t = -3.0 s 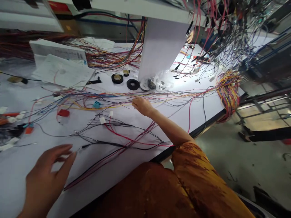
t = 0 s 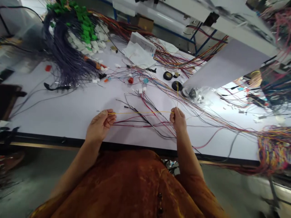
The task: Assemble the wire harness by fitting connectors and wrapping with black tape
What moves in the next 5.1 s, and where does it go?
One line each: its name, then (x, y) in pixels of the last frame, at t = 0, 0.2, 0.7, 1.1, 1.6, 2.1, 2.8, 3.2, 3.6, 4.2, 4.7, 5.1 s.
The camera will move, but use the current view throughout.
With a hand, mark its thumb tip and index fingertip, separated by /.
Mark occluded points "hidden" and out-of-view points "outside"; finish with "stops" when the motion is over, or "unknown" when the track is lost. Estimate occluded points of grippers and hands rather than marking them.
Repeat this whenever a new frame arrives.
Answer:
wire harness with white connectors: (150, 124) (150, 124) (147, 121) (145, 119) (146, 121) (147, 121) (147, 122) (146, 124) (146, 125) (149, 126) (146, 124) (146, 124)
yellow wire: (161, 112) (152, 113) (158, 111) (155, 109) (155, 108) (153, 108) (154, 108) (154, 110) (157, 112) (162, 110) (163, 109) (162, 106)
left hand: (109, 110)/(112, 111) (116, 116)/(116, 117) (106, 124)/(105, 121) (100, 117)/(106, 115) (100, 117)/(106, 115) (100, 118)/(106, 116) (101, 120)/(106, 118) (101, 120)/(107, 117) (106, 124)/(108, 119) (109, 122)/(107, 121) (109, 119)/(105, 120) (110, 119)/(107, 120)
right hand: (176, 106)/(173, 111) (164, 107)/(168, 105) (109, 119)/(111, 120) (110, 117)/(114, 120) (113, 118)/(116, 121) (112, 118)/(116, 123) (112, 119)/(116, 124) (111, 121)/(116, 127) (106, 123)/(109, 128) (117, 125)/(117, 125) (173, 80)/(172, 80) (168, 72)/(171, 68)

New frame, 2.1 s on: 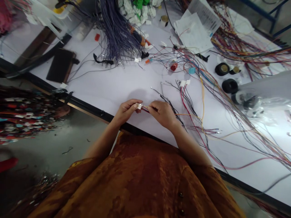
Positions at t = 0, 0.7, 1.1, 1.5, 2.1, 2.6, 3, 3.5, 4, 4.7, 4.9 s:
wire harness with white connectors: (180, 120) (179, 121) (178, 122) (177, 123) (178, 124) (174, 121) (175, 120) (182, 120) (176, 117) (174, 116) (181, 119)
yellow wire: (203, 112) (204, 113) (203, 114) (203, 116) (206, 114) (204, 111) (206, 108) (208, 114) (208, 119) (209, 119) (211, 120)
black tape roll with tan core: (222, 69) (222, 69) (222, 69) (222, 69) (222, 69) (222, 69) (223, 66) (157, 104) (147, 116) (148, 116) (155, 103)
left hand: (139, 105)/(143, 103) (138, 106)/(142, 105) (139, 107)/(143, 105) (143, 113)/(144, 106) (145, 110)/(142, 109) (144, 107)/(139, 106) (145, 107)/(141, 107) (147, 109)/(143, 106) (149, 108)/(143, 107) (149, 106)/(142, 105) (155, 115)/(151, 109)
right hand: (149, 107)/(152, 114) (149, 108)/(151, 115) (147, 110)/(150, 117) (143, 111)/(143, 116) (149, 115)/(148, 114) (232, 77)/(227, 77) (229, 65)/(235, 59) (159, 102)/(160, 96) (149, 128)/(145, 117) (154, 130)/(151, 121) (155, 105)/(158, 99)

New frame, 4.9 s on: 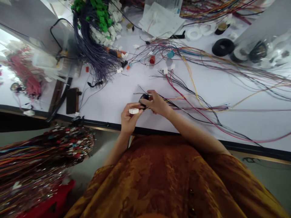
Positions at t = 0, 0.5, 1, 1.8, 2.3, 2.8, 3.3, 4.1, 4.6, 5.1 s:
wire harness with white connectors: (175, 104) (165, 102) (181, 102) (191, 106) (189, 108) (190, 108) (191, 107) (198, 108) (178, 101) (168, 103)
yellow wire: (196, 92) (195, 90) (197, 89) (197, 91) (196, 92) (199, 92) (198, 93) (203, 94) (200, 92) (194, 84)
black tape roll with tan core: (145, 100) (146, 110) (157, 100) (164, 98) (157, 99) (160, 98) (163, 96) (166, 98) (164, 102) (177, 97)
left hand: (141, 109)/(138, 106) (135, 100)/(134, 102) (135, 101)/(136, 103) (152, 106)/(152, 102) (159, 112)/(160, 112) (156, 109)/(158, 108) (156, 108)/(156, 108) (164, 107)/(165, 107) (154, 96)/(155, 96) (157, 103)/(157, 102)
right hand: (141, 101)/(145, 95) (151, 123)/(145, 117) (157, 102)/(155, 92) (167, 96)/(165, 89) (158, 95)/(159, 91) (163, 94)/(164, 88) (162, 98)/(165, 92) (167, 103)/(168, 98) (169, 116)/(164, 110) (174, 99)/(174, 89)

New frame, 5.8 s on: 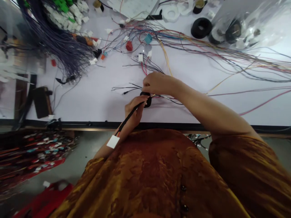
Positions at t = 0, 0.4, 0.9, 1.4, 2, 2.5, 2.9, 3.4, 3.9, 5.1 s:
wire harness with white connectors: (155, 96) (153, 95) (156, 93) (156, 97) (155, 94) (160, 97) (159, 104) (154, 99) (155, 98) (152, 101)
yellow wire: (170, 70) (166, 69) (173, 79) (167, 73) (172, 75) (170, 80) (169, 76) (165, 73) (166, 75) (164, 82)
black tape roll with tan core: (146, 99) (144, 84) (147, 96) (149, 88) (166, 94) (156, 96) (148, 98) (164, 96) (163, 99) hidden
left hand: (146, 103)/(148, 102) (138, 98)/(140, 98) (143, 93)/(140, 92) (145, 103)/(146, 103) (150, 93)/(149, 94) (153, 92)/(153, 93) (154, 110)/(159, 108) (149, 99)/(149, 100) (157, 98)/(155, 98) (154, 98)/(151, 99)
right hand: (144, 91)/(148, 92) (143, 84)/(141, 78) (153, 106)/(149, 99) (150, 88)/(147, 83) (166, 94)/(166, 85) (153, 111)/(151, 99) (147, 93)/(146, 92) (162, 91)/(159, 88) (160, 102)/(158, 97) (157, 108)/(158, 110)

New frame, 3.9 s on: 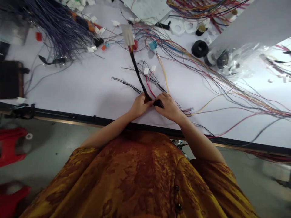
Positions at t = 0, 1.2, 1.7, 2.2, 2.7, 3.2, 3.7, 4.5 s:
wire harness with white connectors: (152, 101) (148, 103) (150, 102) (150, 101) (146, 105) (151, 106) stops
yellow wire: (166, 82) (163, 88) (159, 85) (157, 87) (160, 90) (160, 91) (163, 91) (155, 87)
black tape roll with tan core: (159, 104) hidden (186, 92) stops
left hand: (154, 101)/(152, 101) (150, 101)/(148, 101) (150, 97)/(148, 100) (153, 99)/(147, 97) (121, 110)/(123, 113) (117, 108)/(126, 105) (144, 105)/(147, 106) (144, 105)/(146, 105)
right hand: (156, 106)/(154, 101) (153, 111)/(153, 114) (150, 104)/(151, 103) (152, 102)/(151, 107) (149, 107)/(148, 108) (160, 111)/(159, 105) (165, 108)/(160, 108) (156, 103)/(155, 105)

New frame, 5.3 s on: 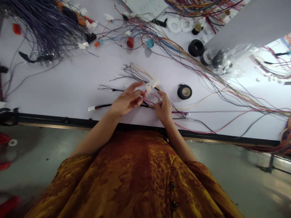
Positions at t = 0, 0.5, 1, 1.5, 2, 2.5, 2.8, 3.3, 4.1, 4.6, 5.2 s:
wire harness with white connectors: (151, 107) (148, 106) (149, 106) (149, 105) (145, 103) (144, 105) (143, 105) (145, 103) (142, 102) stops
yellow wire: (157, 87) (156, 85) (156, 87) (157, 88) (149, 81) (150, 84) (149, 84) (146, 83) (139, 75) (148, 81) (147, 81)
left hand: (140, 91)/(143, 87) (132, 102)/(131, 93) (144, 75)/(142, 68) (121, 99)/(122, 94) (127, 104)/(125, 105) (129, 105)/(126, 107) (129, 105)/(126, 107) (128, 106)/(127, 106) (114, 86)/(118, 87) (112, 84)/(116, 86) (113, 79)/(117, 88)
right hand: (158, 104)/(156, 93) (155, 96)/(158, 100) (158, 96)/(159, 100) (162, 95)/(162, 90) (148, 94)/(148, 95) (144, 99)/(143, 102) (146, 100)/(146, 101) (146, 94)/(148, 94) (127, 88)/(129, 90) (125, 89)/(129, 92) (126, 92)/(128, 93)

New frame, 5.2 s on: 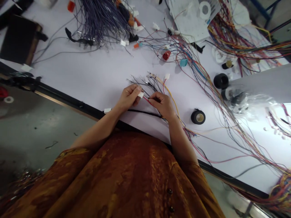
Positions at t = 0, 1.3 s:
yellow wire: (173, 99) (175, 104)
left hand: (144, 86)/(142, 94) (141, 91)/(141, 90)
right hand: (148, 100)/(150, 102) (147, 106)/(146, 106)

